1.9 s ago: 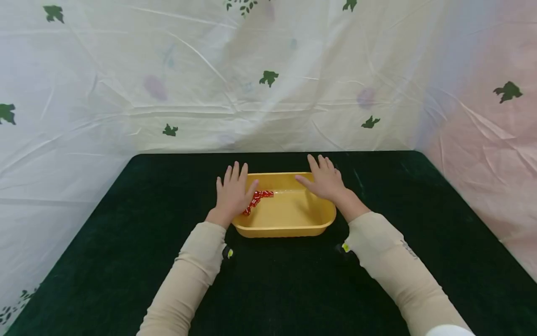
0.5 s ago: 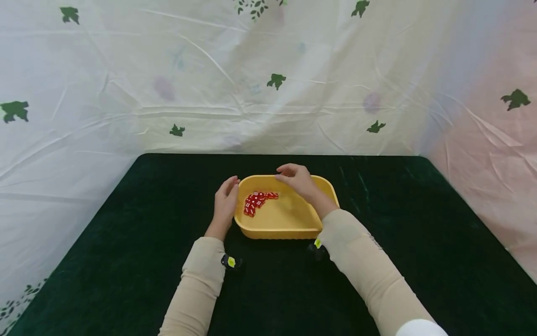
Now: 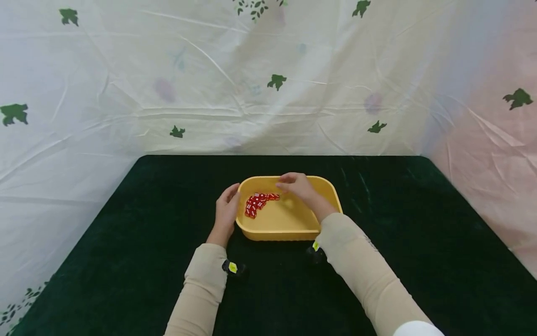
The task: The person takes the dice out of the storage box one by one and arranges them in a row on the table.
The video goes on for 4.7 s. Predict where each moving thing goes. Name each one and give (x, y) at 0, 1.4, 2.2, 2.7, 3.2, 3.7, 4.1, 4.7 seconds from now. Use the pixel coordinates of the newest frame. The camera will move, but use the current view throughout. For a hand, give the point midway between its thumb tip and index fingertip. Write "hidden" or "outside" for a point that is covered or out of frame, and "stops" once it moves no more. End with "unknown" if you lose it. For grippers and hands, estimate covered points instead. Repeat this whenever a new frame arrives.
red die with white dots: (278, 197) (278, 197) (275, 198) (274, 198) (273, 194) (271, 190) (290, 183) (335, 173)
right hand: (278, 182) (277, 197) (277, 198) (276, 198) (273, 194) (271, 190) (290, 182) (335, 172)

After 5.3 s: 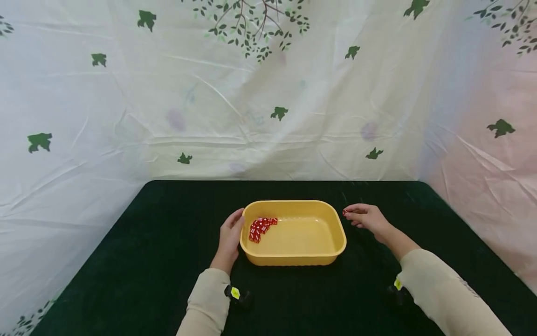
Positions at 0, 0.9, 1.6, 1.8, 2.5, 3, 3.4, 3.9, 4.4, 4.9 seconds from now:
right hand: (346, 211) (344, 230) (344, 233) (344, 233) (349, 225) (348, 191) (328, 181) (295, 186) (281, 203) (273, 212)

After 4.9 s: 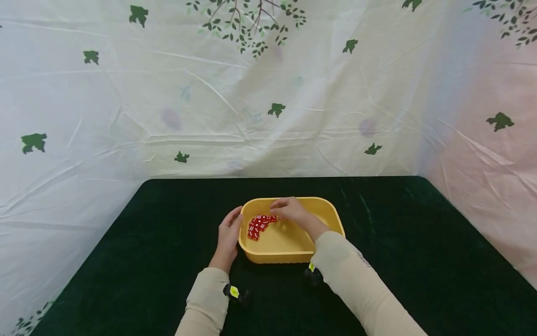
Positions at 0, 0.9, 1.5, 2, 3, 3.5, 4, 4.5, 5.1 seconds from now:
red die with white dots: (274, 218) (273, 219) (272, 220) (273, 219) (300, 192) (328, 188) (343, 205) (344, 220) (346, 226)
right hand: (271, 210) (273, 217) (272, 221) (274, 219) (300, 193) (327, 188) (343, 204) (345, 219) (347, 225)

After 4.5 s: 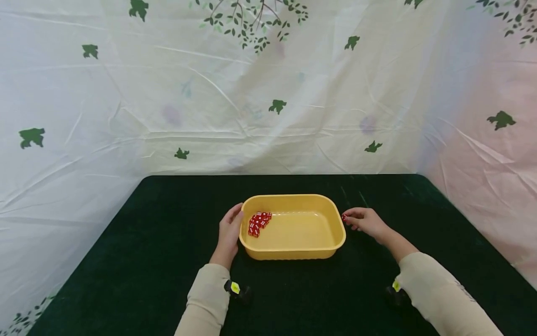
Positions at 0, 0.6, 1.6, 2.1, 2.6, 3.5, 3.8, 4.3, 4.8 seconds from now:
right hand: (345, 216) (347, 222) (343, 223) (348, 210) (339, 190) (294, 188) (284, 193) (273, 201) (268, 210)

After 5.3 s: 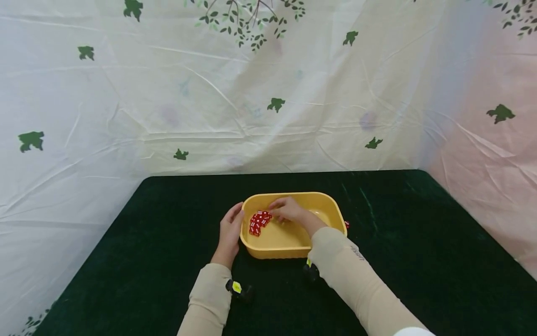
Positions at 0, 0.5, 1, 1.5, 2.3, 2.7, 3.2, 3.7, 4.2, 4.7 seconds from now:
red die with white dots: (269, 215) (270, 215) (271, 215) (273, 218) (279, 204) (288, 192) (314, 187) (338, 189) (349, 204) (352, 218)
right hand: (270, 211) (270, 215) (270, 218) (271, 219) (278, 205) (288, 192) (313, 187) (338, 188) (349, 202) (353, 215)

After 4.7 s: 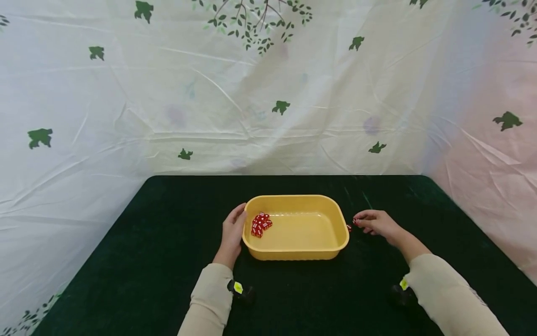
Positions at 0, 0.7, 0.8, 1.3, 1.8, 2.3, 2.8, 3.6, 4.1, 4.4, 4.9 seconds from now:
right hand: (356, 219) (353, 225) (353, 225) (354, 223) (358, 208) (348, 192) (326, 185) (289, 191) (277, 202) (272, 208) (272, 216)

